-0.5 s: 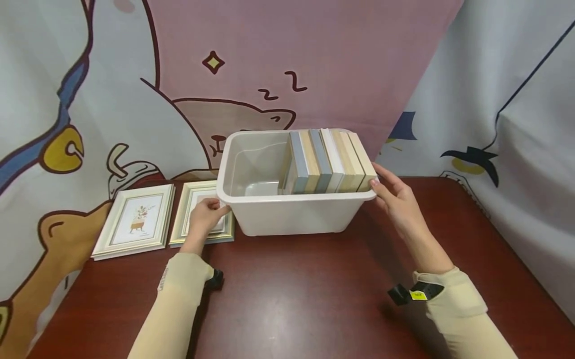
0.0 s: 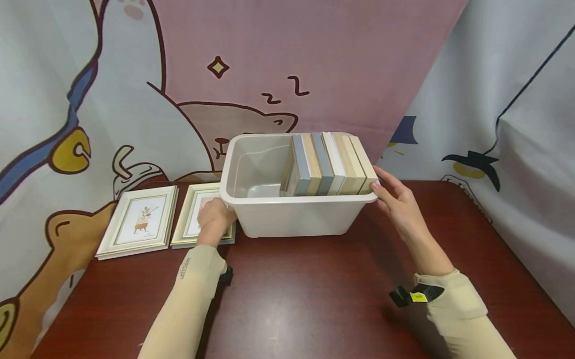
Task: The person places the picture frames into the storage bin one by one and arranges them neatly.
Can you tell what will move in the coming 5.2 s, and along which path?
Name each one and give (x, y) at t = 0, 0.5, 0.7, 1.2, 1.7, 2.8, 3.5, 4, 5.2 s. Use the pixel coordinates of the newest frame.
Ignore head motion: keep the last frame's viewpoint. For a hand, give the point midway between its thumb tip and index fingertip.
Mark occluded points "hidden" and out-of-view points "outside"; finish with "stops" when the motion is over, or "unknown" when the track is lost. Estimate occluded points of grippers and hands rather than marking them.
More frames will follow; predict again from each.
blue-edged picture frame with flower print: (205, 213) (201, 204) (193, 204) (183, 202) (181, 183) (272, 133) (299, 152) (294, 159) (290, 167)
left hand: (235, 211) (216, 195) (200, 187) (181, 174) (161, 168) (264, 139) (304, 158) (296, 162) (297, 168)

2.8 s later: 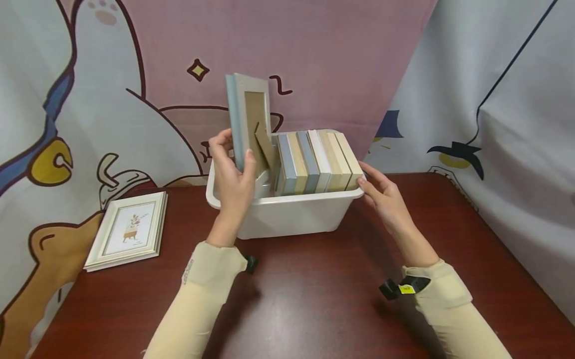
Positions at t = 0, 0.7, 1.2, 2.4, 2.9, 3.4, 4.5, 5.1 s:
blue-edged picture frame with flower print: (252, 135) (282, 152) (278, 159) (276, 167) stops
left hand: (247, 141) (289, 157) (282, 162) (283, 167) (246, 161) (187, 175) (162, 227) (166, 228)

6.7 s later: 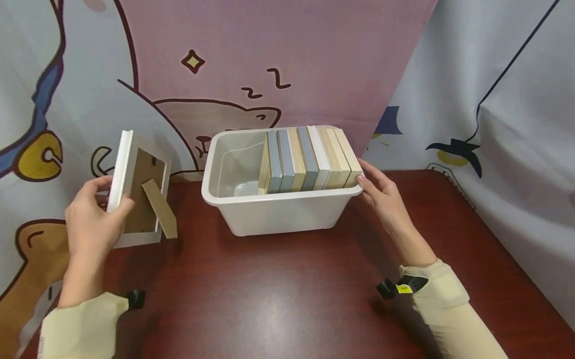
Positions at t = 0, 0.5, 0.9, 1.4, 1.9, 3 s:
white picture frame with animal print: (139, 190) (130, 125) (204, 105) (256, 140) (265, 142) (262, 165)
left hand: (123, 186) (119, 141) (200, 130) (259, 139) (269, 142) (270, 169)

